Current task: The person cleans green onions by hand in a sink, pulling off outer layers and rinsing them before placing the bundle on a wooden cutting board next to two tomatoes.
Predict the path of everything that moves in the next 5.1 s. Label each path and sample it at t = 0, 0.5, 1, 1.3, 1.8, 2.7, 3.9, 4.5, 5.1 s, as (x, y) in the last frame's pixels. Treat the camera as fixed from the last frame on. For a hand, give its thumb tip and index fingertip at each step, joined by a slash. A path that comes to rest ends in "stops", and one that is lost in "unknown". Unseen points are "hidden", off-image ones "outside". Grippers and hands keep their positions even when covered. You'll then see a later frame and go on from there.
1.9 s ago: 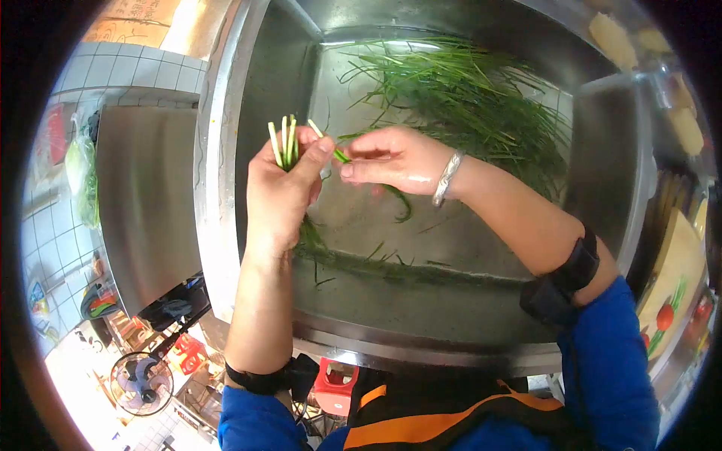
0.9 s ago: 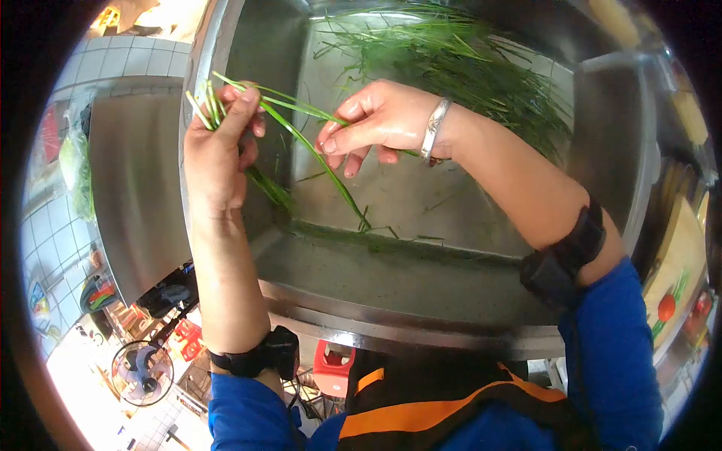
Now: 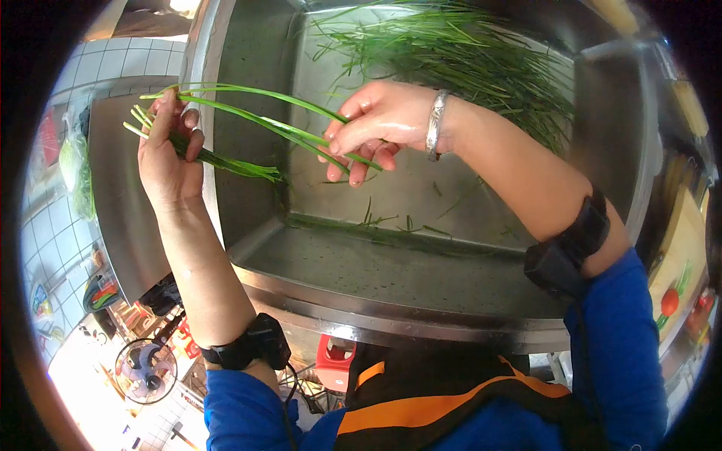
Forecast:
bundle of green onions: (203, 154) (198, 163) (200, 165) (218, 150) (219, 156) (191, 167) (182, 179) (169, 211) (184, 229)
single green onion: (259, 116) (250, 124) (238, 120) (271, 124) (272, 117) (240, 128) (220, 146) (185, 192) hidden
left hand: (168, 98)/(170, 97) (153, 106)/(162, 96) (168, 109)/(178, 97) (217, 91)/(226, 84) (221, 89)/(231, 90) (161, 111)/(173, 104) (142, 130)/(154, 120) (111, 203)/(117, 191) (122, 191)/(133, 173)
right hand: (333, 151)/(333, 156) (341, 158)/(338, 161) (340, 143)/(340, 101) (292, 118)/(293, 83) (313, 126)/(318, 130) (337, 108)/(332, 115) (339, 188)/(341, 179) (408, 143)/(408, 143) (382, 183)/(366, 171)

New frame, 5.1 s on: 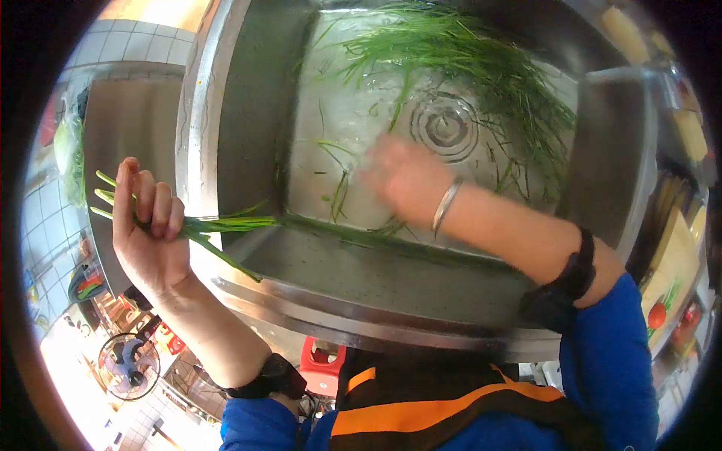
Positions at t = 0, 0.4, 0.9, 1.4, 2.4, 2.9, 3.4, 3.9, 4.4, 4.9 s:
bundle of green onions: (186, 224) (190, 218) (227, 214) (296, 222) (313, 218) (313, 211) (311, 210) (319, 210) (300, 195) (308, 196)
single green onion: hidden hidden hidden hidden (339, 111) (339, 150) (345, 170) (347, 169) (336, 154) (351, 168)
left hand: (122, 177)/(135, 159) (129, 166)/(141, 149) (174, 150)/(187, 139) (242, 154)/(255, 148) (306, 158)/(311, 149) (329, 151)/(324, 146) (346, 160)/(344, 152) (338, 157)/(352, 160) (330, 148)/(338, 145) (345, 155)/(340, 153)
right hand: (389, 190)/(373, 177) (454, 262)/(440, 250) (422, 121)/(396, 97) (436, 103)/(433, 103) (396, 133)/(390, 133) (363, 130)/(363, 106) (434, 65)/(439, 51) (354, 133)/(352, 134) (395, 53)/(389, 60) (380, 106)/(379, 101)

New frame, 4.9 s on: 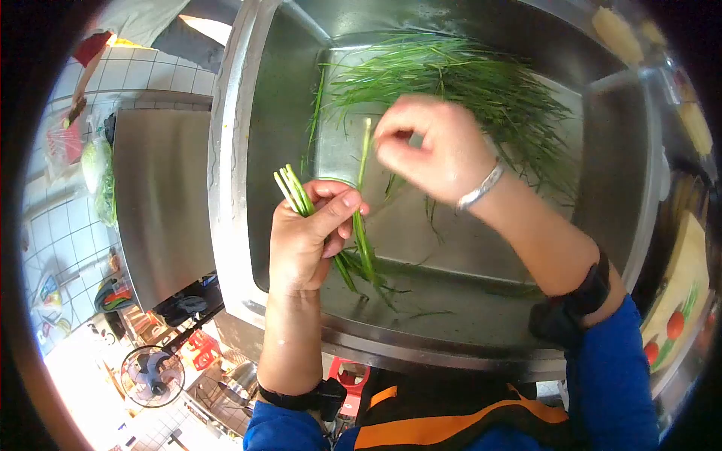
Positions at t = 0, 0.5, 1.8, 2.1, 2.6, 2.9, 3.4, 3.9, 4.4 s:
bundle of green onions: (323, 231) (331, 232) (344, 228) (333, 214) (333, 215) (311, 241) (284, 225) (266, 205) (243, 199)
single green onion: (359, 205) (361, 199) (376, 206) (368, 189) (358, 195) (331, 208) (289, 182) (300, 172) (289, 170)
left hand: (352, 195)/(349, 192) (351, 192)/(358, 181) (373, 187)/(386, 193) (369, 173)/(379, 183) (352, 175)/(366, 188) (323, 198)/(340, 212) (268, 164)/(288, 158) (258, 142)/(268, 136) (208, 136)/(217, 122)
right hand: (381, 148)/(381, 143) (360, 161)/(359, 160) (371, 151)/(372, 161) (430, 51)/(414, 53) (385, 157)/(378, 151) (453, 71)/(447, 67) (435, 168)/(426, 162) (332, 180)/(327, 199) (351, 192)/(344, 215)

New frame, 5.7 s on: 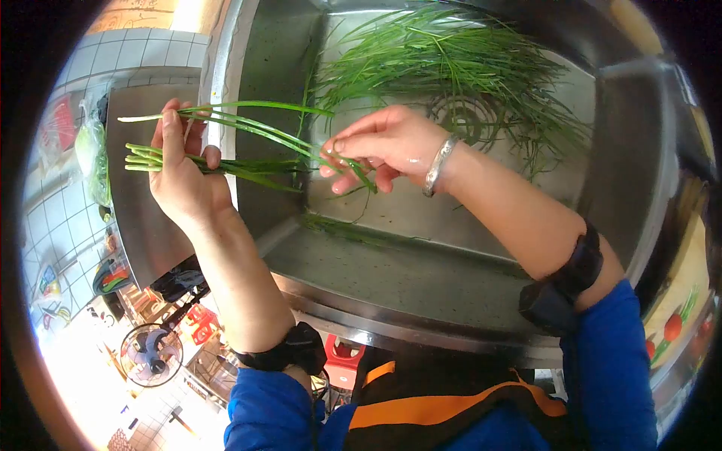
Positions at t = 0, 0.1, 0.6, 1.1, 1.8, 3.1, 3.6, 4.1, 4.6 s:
bundle of green onions: (214, 167) (217, 166) (226, 204) (222, 209) (276, 178) hidden hidden hidden hidden
single green onion: (243, 124) (243, 125) (207, 174) (179, 227) hidden hidden hidden hidden hidden
pile of loose green onion leaves: (440, 65) (440, 65) (440, 65) (440, 65) (440, 65) (440, 65) (433, 77) (419, 46) (457, 48)
left hand: (168, 116)/(173, 105) (170, 115)/(177, 102) (140, 182)/(147, 167) (110, 232)/(118, 203) (168, 180)/(194, 163) (291, 186)/(315, 160) (401, 124)/(403, 129) (394, 84)/(371, 60) (395, 199)/(404, 176)
right hand: (340, 144)/(331, 151) (335, 162)/(329, 163) (429, 209)/(429, 206) (351, 286)/(344, 258) (505, 279)/(512, 226) unknown

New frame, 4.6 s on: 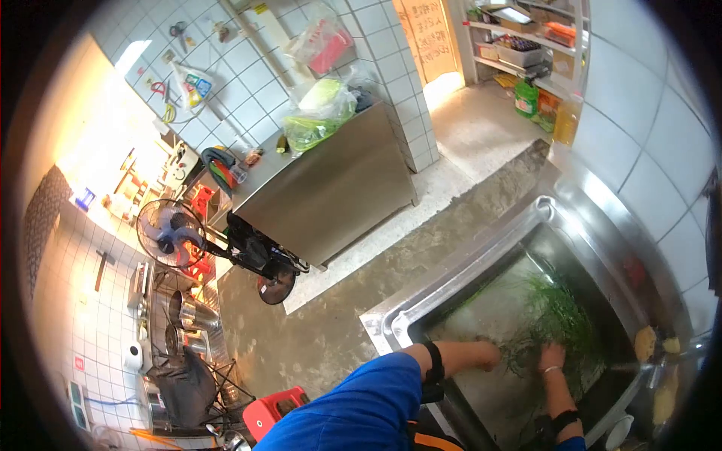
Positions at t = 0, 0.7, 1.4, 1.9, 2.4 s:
pile of loose green onion leaves: (558, 316) (556, 332) (563, 332) stops
left hand: (481, 366)/(490, 359) (486, 380)/(487, 374) (511, 364)/(511, 367) (480, 329)/(484, 333) (494, 342)/(499, 342)
right hand: (540, 357)/(543, 349) (492, 396)/(495, 380) (548, 411)/(556, 401) (533, 382)/(533, 380) (500, 348)/(502, 343)

